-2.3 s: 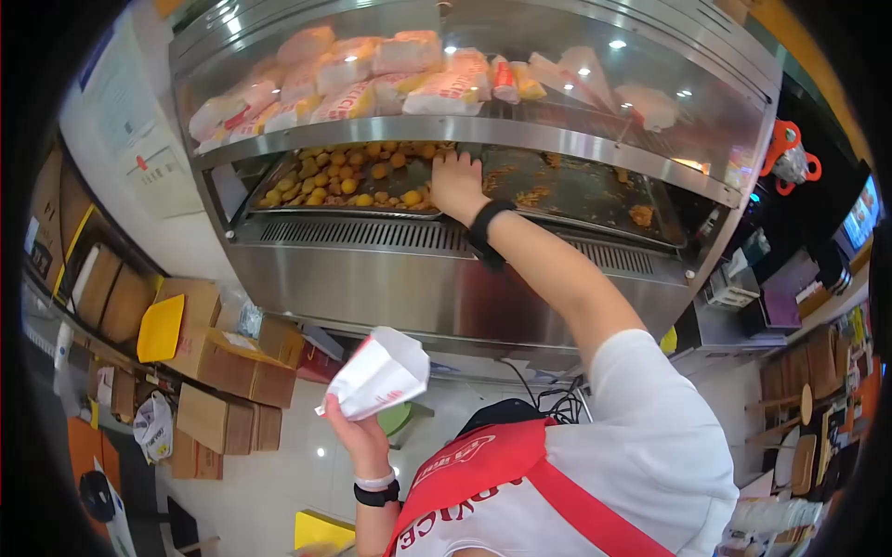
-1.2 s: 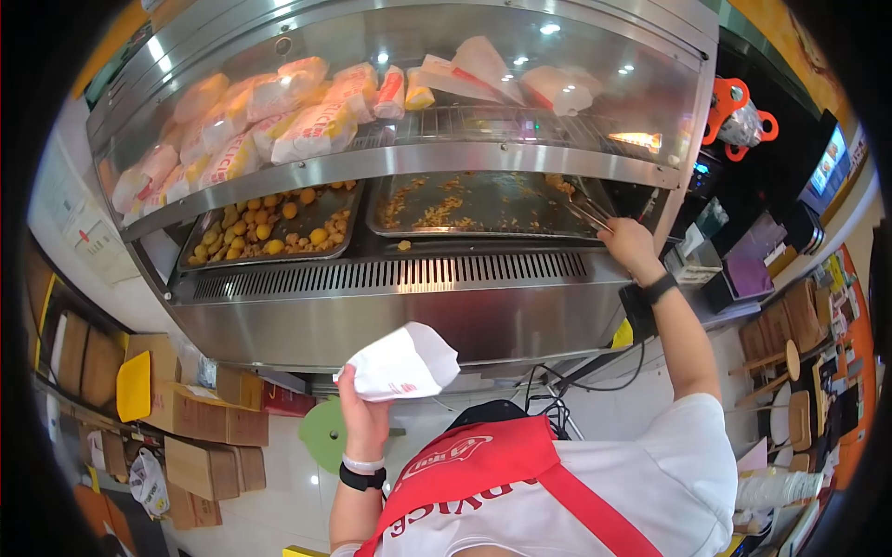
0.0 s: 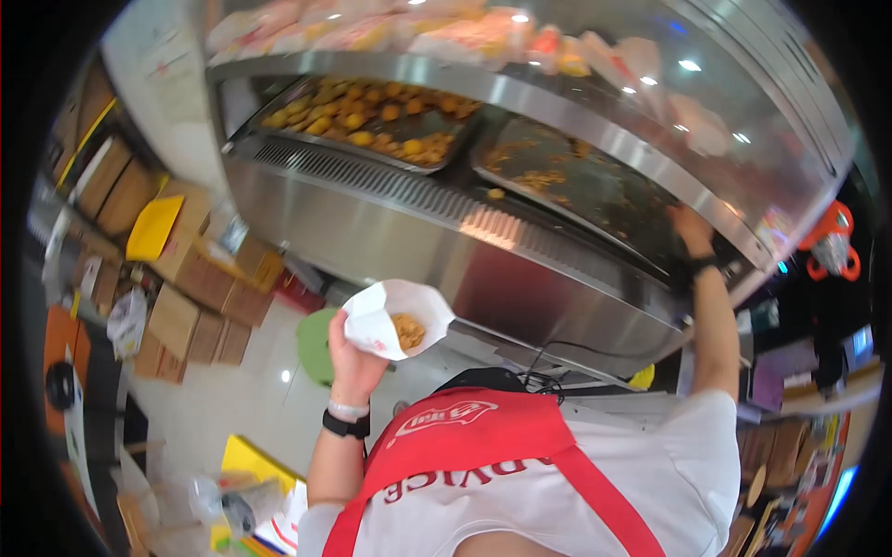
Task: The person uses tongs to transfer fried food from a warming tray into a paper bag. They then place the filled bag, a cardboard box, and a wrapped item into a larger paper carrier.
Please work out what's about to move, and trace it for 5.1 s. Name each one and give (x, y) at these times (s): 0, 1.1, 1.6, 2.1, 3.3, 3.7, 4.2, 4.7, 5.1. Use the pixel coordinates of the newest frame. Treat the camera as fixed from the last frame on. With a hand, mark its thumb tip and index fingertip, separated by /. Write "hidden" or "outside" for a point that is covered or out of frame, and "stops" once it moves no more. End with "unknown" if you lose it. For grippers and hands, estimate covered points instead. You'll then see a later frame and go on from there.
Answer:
metal tongs: hidden (330, 425) (302, 509) (287, 487) (312, 405) (315, 405) (290, 448) (305, 382) (358, 302)
small white paper food bag: (396, 319) (293, 499) outside outside hidden hidden outside hidden hidden
small white paper food bag: hidden (315, 508) (315, 508) (315, 508) (325, 518) (321, 516) (263, 456) (263, 399) (308, 322)
left hand: (342, 310)/(374, 293) (290, 473)/(297, 443) (330, 540)/(323, 521) outside (323, 528)/(317, 520) (315, 524)/(312, 522) (264, 479)/(253, 471) (201, 424)/(198, 391) (247, 312)/(280, 296)
right hand: (670, 205)/(682, 203) (362, 410)/(352, 398) (311, 489)/(300, 478) (301, 460)/(293, 448) (355, 386)/(353, 369) (360, 387)/(356, 370) (317, 428)/(331, 434) (306, 379)/(330, 390) (364, 306)/(390, 317)

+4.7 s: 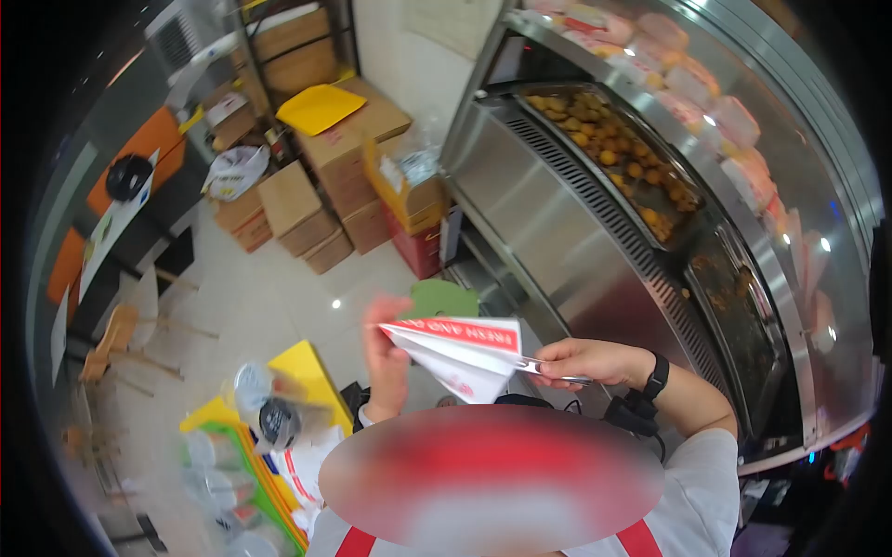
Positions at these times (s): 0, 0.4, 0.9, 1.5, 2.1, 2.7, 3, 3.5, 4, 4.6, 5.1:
metal tongs: (531, 366) (607, 326) (605, 144) (591, 110) (574, 107) (586, 110) (595, 120) (573, 150) (577, 98) (594, 109) (582, 172)
small white paper food bag: (463, 355) (544, 313) (509, 189) (478, 156) (500, 168) (468, 165) (486, 155) (507, 179) (466, 172) (486, 158) (527, 194)
left hand: (390, 348)/(381, 304) (517, 274)/(532, 275) (454, 159)/(488, 170) (435, 138)/(469, 146) (464, 150)/(493, 159) (433, 150)/(465, 155) (454, 135)/(484, 142) (478, 156)/(506, 168) (432, 154)/(464, 162) (451, 142)/(481, 149) (507, 150)/(531, 172)
right hand: (540, 365)/(548, 384) (616, 334)/(622, 352) (624, 174)/(631, 183) (602, 123)/(607, 134) (599, 127)/(603, 139) (594, 120)/(604, 125) (609, 140)/(619, 145) (603, 174)/(617, 172) (580, 98)/(590, 104) (608, 130)/(610, 140) (609, 184)/(609, 202)

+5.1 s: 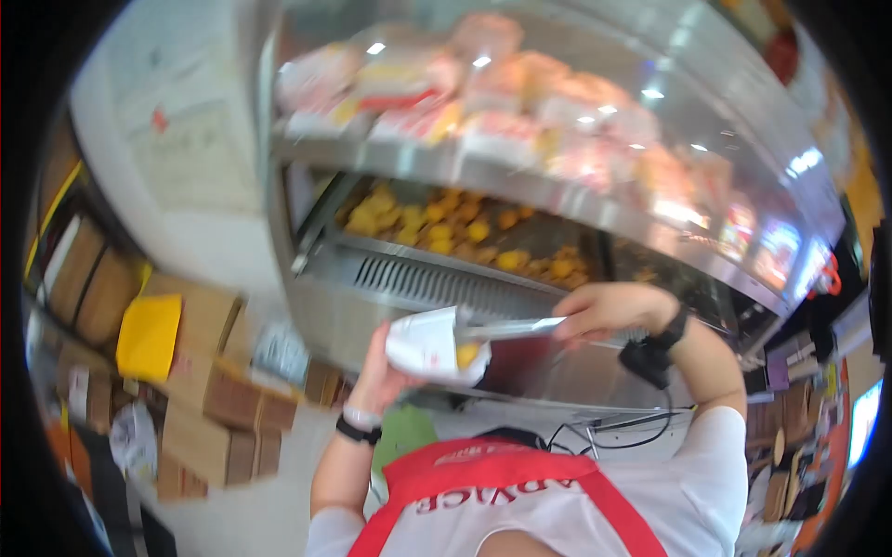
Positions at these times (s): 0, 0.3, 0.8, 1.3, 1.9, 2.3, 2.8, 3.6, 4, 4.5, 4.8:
metal tongs: (513, 329) (530, 348) (604, 257) hidden hidden hidden hidden hidden hidden hidden hidden
small white paper food bag: (436, 347) (439, 357) (458, 346) (457, 351) (581, 430) (558, 482) (577, 524) outside outside outside outside
sealed brown bag with receipt: hidden (844, 148) (844, 148) (844, 148) (835, 143) (840, 131) (752, 302) outside hidden hidden hidden
left hand: (384, 322)/(423, 323) (413, 341)/(452, 342) (434, 332)/(464, 334) (437, 344)/(465, 338) (601, 436)/(578, 415) (542, 507)/(553, 477) (554, 555)/(569, 527) outside outside outside outside
right hand: (557, 333)/(563, 346) (585, 367)/(592, 365) (606, 274)/(605, 272) (639, 337)/(631, 308) (856, 166)/(849, 159) unknown

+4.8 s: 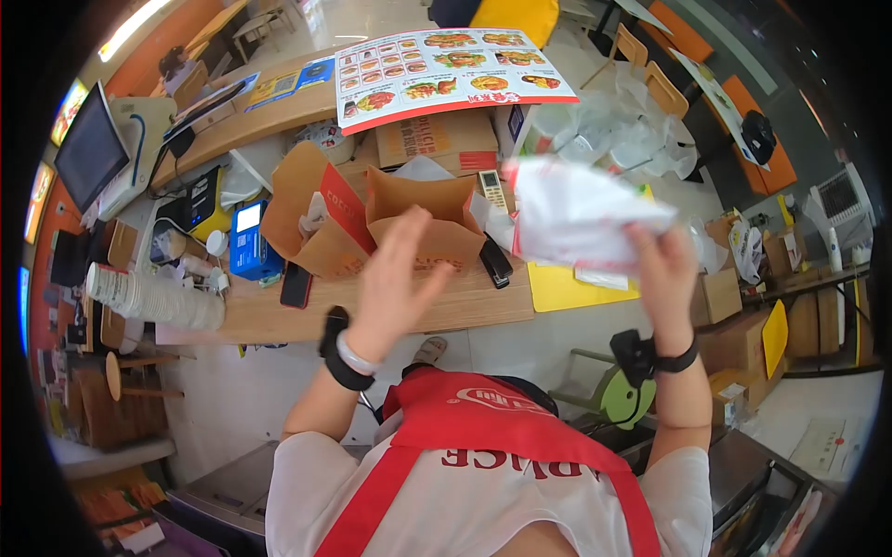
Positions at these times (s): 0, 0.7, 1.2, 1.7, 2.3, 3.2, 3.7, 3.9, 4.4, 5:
small white paper food bag: (546, 226) (546, 226) (547, 227) (564, 178) (403, 233) (435, 243) (435, 243) (435, 243) (435, 243) hidden
small white paper food bag: (585, 216) (426, 245) (412, 231) stops
small white paper food bag: (601, 251) (601, 251) (601, 251) (601, 251) (601, 251) (601, 251) (601, 251) (604, 255) (601, 253) (552, 341)
open brown paper carrier bag: (425, 220) (434, 261) (426, 255) (430, 253) (426, 231) (408, 231) stops
left hand: (444, 270)/(432, 224) (392, 292)/(402, 279) (404, 292)/(409, 281) (385, 288)/(392, 272) (390, 285)/(394, 275) (477, 317)/(486, 313) (509, 324)/(518, 321) (499, 321)/(507, 317) (475, 317)/(477, 316) (548, 339)/(554, 338)
right hand: (622, 229)/(617, 217) (447, 239)/(448, 237) (565, 226)/(568, 237) (586, 146)/(577, 144) (398, 215)/(399, 222) (311, 297)/(313, 259) (609, 269)/(610, 256) (600, 258)/(606, 256) (611, 267)/(615, 269) (592, 342)/(598, 334)

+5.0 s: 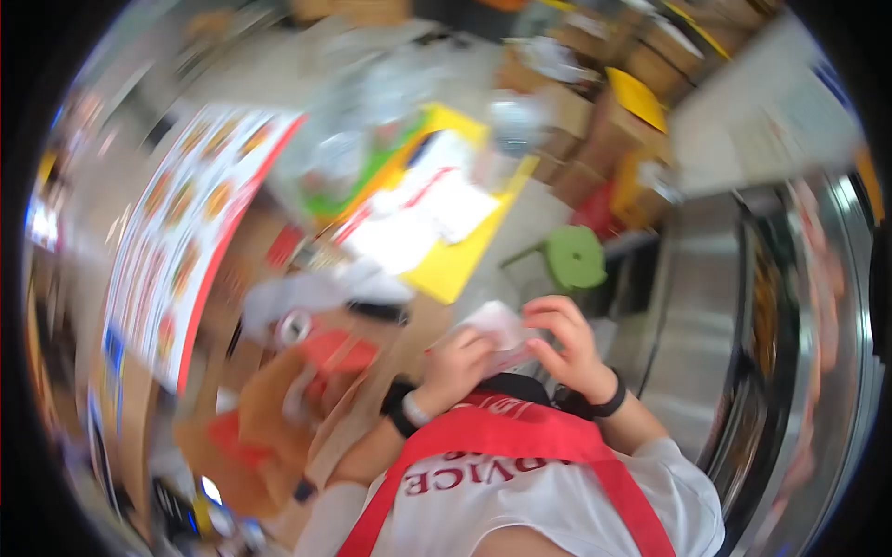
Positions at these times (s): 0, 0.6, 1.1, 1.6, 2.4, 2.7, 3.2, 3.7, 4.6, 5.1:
metal tongs: hidden hidden hidden (769, 369) (764, 365) (762, 364) (756, 307) (769, 345) (763, 319) (765, 341)
small white paper food bag: (492, 334) (650, 308) (682, 265) (693, 237) (717, 280) (721, 279) (723, 292) (724, 272) (724, 284) (722, 286)
left hand: (491, 352)/(494, 347) (650, 272)/(644, 270) (690, 225)/(690, 246) (701, 202)/(702, 224) (727, 245)/(724, 268) (727, 248)/(727, 273) (729, 264)/(730, 286) (735, 249)/(738, 269) (729, 254)/(731, 276) (728, 257)/(729, 279)
right hand: (531, 334)/(529, 324) (663, 299)/(653, 283) (759, 331)/(761, 333) (758, 367)/(762, 375) (764, 372)/(770, 378) (763, 370)/(762, 379) (761, 320)/(758, 332) (768, 350)/(766, 363) (768, 333)/(763, 339) (762, 348)/(761, 361)

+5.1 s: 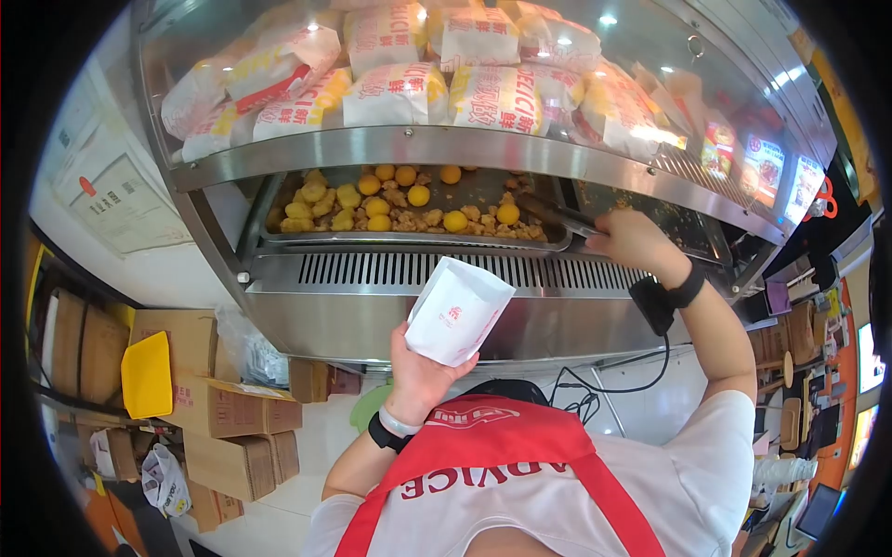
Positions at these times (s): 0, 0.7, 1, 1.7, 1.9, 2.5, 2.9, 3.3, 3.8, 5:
metal tongs: (560, 217) (560, 229) (572, 222) (549, 222) (539, 221) (537, 276) (565, 204) (546, 204) (534, 250) (543, 179)
small white paper food bag: (457, 311) (463, 313) (449, 315) (467, 315) (451, 320) (460, 316) (456, 333) (444, 348) (442, 321) (435, 346)
left hand: (409, 320)/(447, 305) (415, 320)/(451, 305) (402, 324)/(439, 307) (420, 322)/(459, 308) (408, 330)/(445, 312) (416, 323)/(455, 309) (404, 314)/(448, 302) (388, 316)/(436, 309) (389, 322)/(430, 307) (385, 329)/(425, 309)
right hand: (592, 242)/(608, 240) (599, 240)/(620, 248) (606, 226)/(619, 246) (596, 238)/(604, 234) (583, 233)/(595, 237) (604, 277)/(619, 279) (596, 223)/(609, 238) (573, 219)/(586, 228) (604, 272)/(619, 284) (563, 190)/(576, 184)

